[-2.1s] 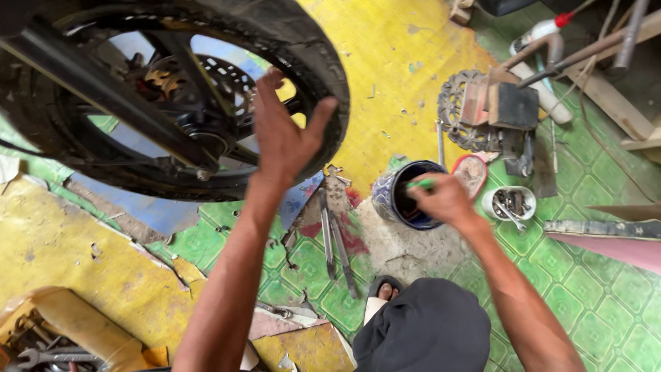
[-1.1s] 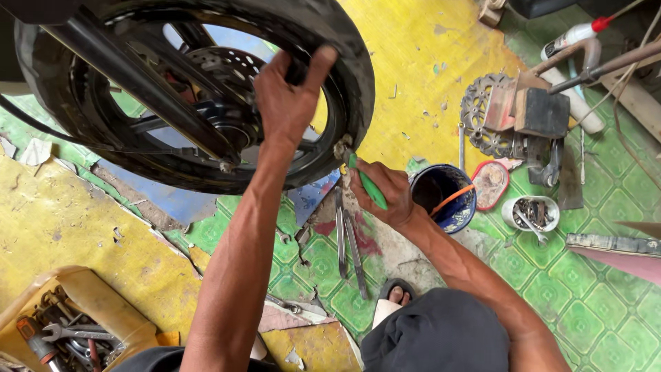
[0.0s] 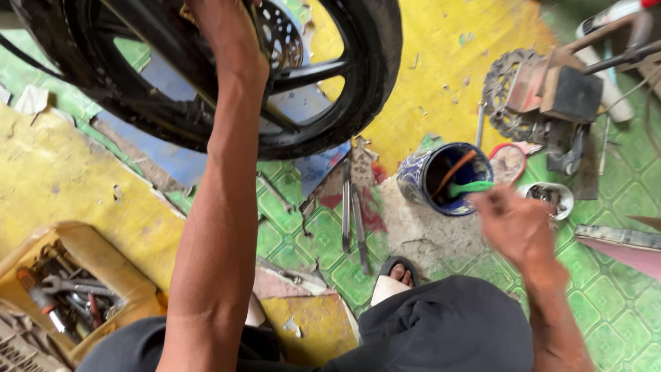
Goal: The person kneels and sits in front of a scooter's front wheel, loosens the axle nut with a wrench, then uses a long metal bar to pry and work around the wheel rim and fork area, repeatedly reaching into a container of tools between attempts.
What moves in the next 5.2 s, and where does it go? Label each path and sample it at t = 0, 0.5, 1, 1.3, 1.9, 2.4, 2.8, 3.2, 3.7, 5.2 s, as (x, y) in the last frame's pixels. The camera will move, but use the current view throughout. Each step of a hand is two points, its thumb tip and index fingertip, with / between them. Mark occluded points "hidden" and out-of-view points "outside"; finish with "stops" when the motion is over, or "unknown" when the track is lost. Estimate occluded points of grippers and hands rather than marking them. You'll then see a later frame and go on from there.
black scooter front wheel: (212, 46) (220, 59) (228, 72) (233, 79) (222, 39) (219, 40) (227, 50) (236, 43) (232, 41) (220, 41)
flat steel tire lever: (360, 229) (360, 229) (369, 226) (374, 224) (384, 206) (407, 152) (373, 187) (374, 214) stops
flat steel tire lever: (346, 205) (346, 205) (346, 205) (346, 205) (346, 205) (346, 205) (346, 205) (347, 203) (405, 170) (399, 133)
right hand: (460, 215)/(466, 205) (358, 247)/(377, 244) (370, 231)/(372, 240) (372, 227)/(377, 218) (381, 197)/(392, 206) (410, 164)/(409, 173) (374, 202)/(383, 198) (345, 216)/(356, 216) (421, 193)/(416, 183) (407, 168)/(407, 121)

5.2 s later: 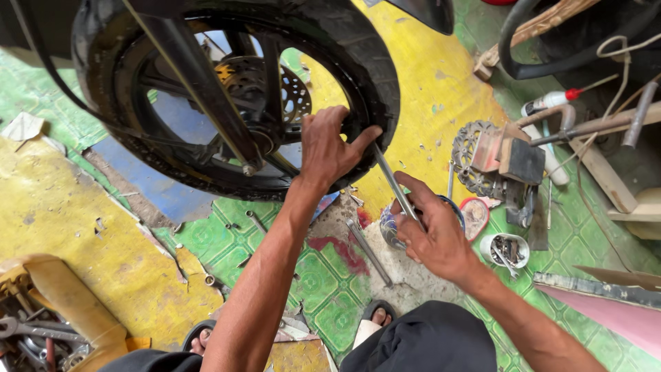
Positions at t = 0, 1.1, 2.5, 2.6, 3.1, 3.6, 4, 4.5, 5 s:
black scooter front wheel: (240, 98) (245, 97) (255, 100) (255, 99) (263, 98) (271, 101) (265, 102) (267, 109) (271, 110)
flat steel tire lever: (397, 189) (340, 180) (379, 194) (365, 203) (335, 218) (319, 233) (325, 234) (321, 224) (300, 208)
left hand: (381, 131)/(350, 124) (371, 135)/(346, 146) (136, 142)/(127, 141) (161, 160)/(143, 163) (308, 200)/(297, 172) (303, 194)/(298, 172) (322, 195)/(323, 160) (320, 196)/(321, 162) (327, 199)/(322, 161)
right hand: (399, 218)/(397, 177) (232, 225)/(276, 242) (393, 214)/(388, 196) (379, 219)/(376, 204) (344, 233)/(347, 223) (328, 249)/(327, 233) (353, 258)/(327, 240) (332, 320)/(305, 275) (255, 276)/(280, 267)

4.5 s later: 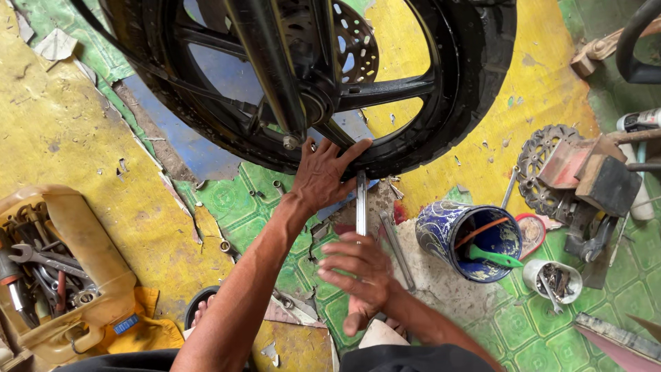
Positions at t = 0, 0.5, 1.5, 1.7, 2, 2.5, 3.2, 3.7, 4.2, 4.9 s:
black scooter front wheel: (318, 67) (323, 70) (335, 61) (338, 58) (344, 61) (339, 61) (325, 66) (283, 56) (285, 52) (289, 47)
flat steel tire lever: (399, 251) (399, 251) (399, 251) (399, 251) (399, 251) (399, 251) (389, 247) (404, 274) (493, 249) (508, 246)
flat steel tire lever: (362, 222) (347, 207) hidden hidden hidden hidden (343, 127) (331, 125) (327, 124) (331, 131)
left hand: (359, 180)/(368, 142) (366, 185)/(369, 141) (362, 178)/(361, 150) (363, 168)/(362, 148) (362, 155)/(351, 140) (374, 151)/(362, 141) (373, 151)/(360, 140) (362, 151)/(349, 126) (359, 149)/(348, 127) (413, 155)/(404, 118)
right hand: (350, 329)/(327, 268) (275, 266)/(303, 259) (346, 91)/(347, 79) (341, 55)/(343, 38) (360, 42)/(352, 30) (329, 12)/outside (390, 261)/(392, 241) (401, 270)/(405, 262) (489, 254)/(488, 248) (514, 267)/(522, 253)

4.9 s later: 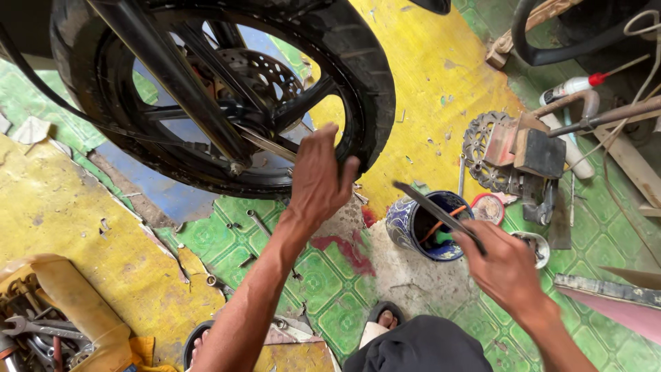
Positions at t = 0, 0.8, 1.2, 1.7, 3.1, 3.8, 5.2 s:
black scooter front wheel: (227, 93) (223, 96) (227, 100) (249, 98) (255, 96) (262, 99) (235, 96)
flat steel tire lever: (442, 216) (399, 175) (401, 166) (399, 202) (358, 234) (355, 241) (355, 241)
flat steel tire lever: (271, 146) (271, 146) (271, 146) (271, 146) hidden (256, 230) (309, 233)
left hand: (352, 159)/(336, 130) (353, 162)/(349, 129) (353, 162)/(348, 127) (348, 176)/(348, 143) (323, 186)/(322, 153) (185, 180)/(200, 152) (319, 200)/(304, 166)
right hand: (459, 235)/(463, 222) (414, 187)/(415, 179) (413, 176)/(414, 169) (412, 229)/(403, 198) (385, 259)/(379, 252) (255, 224)/(251, 227) (326, 209)/(310, 217)

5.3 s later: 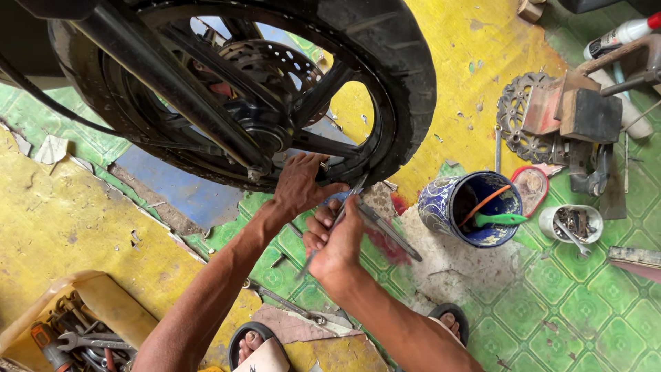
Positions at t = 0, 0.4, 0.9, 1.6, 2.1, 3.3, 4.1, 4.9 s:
black scooter front wheel: (248, 88) (242, 92) (247, 86) (250, 87) (249, 89) (260, 90) stops
flat steel tire lever: (334, 225) (309, 182) (377, 200) (414, 180) (428, 176) (397, 209) (349, 206) (359, 194)
left hand: (346, 191)/(328, 155) (323, 180)/(318, 167) (335, 192)/(311, 164) (339, 187)/(315, 154) (377, 176)/(352, 143) (358, 178)/(342, 148) (370, 187)/(349, 150) (366, 173)/(356, 143)
right hand: (356, 196)/(334, 210) (347, 162)/(316, 180) (375, 195)/(371, 220) (427, 199)/(424, 195) (433, 188)/(440, 189) (416, 245)/(395, 211) (323, 265)/(336, 265) (285, 219)/(308, 229)

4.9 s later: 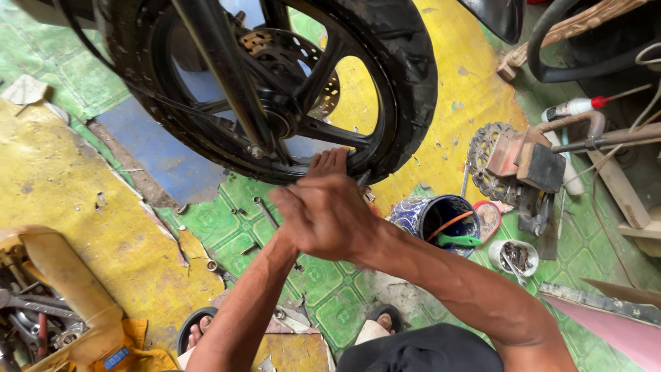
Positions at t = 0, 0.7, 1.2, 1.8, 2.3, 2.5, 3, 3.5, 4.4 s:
black scooter front wheel: (268, 83) (282, 81) (294, 89) (272, 80) (257, 76) (258, 75) (252, 76) (259, 82) (263, 84)
flat steel tire lever: (360, 184) (352, 196) (321, 204) (385, 205) (411, 201) (403, 196) (385, 203) (373, 207) (359, 202)
left hand: (351, 178)/(346, 149) (389, 194)/(357, 162) (382, 206)/(353, 166) (374, 179)/(350, 147) (339, 183)/(314, 162) (362, 173)/(337, 140) (353, 180)/(341, 145) (345, 185)/(335, 151) (350, 188)/(335, 153)
right hand: (284, 198)/(301, 213) (259, 230)/(278, 241) (210, 232)/(250, 239) (382, 228)/(388, 209) (422, 228)/(421, 229) (412, 211)/(416, 208) (391, 213)/(391, 212) (377, 221)/(371, 218) (318, 256)/(321, 251)

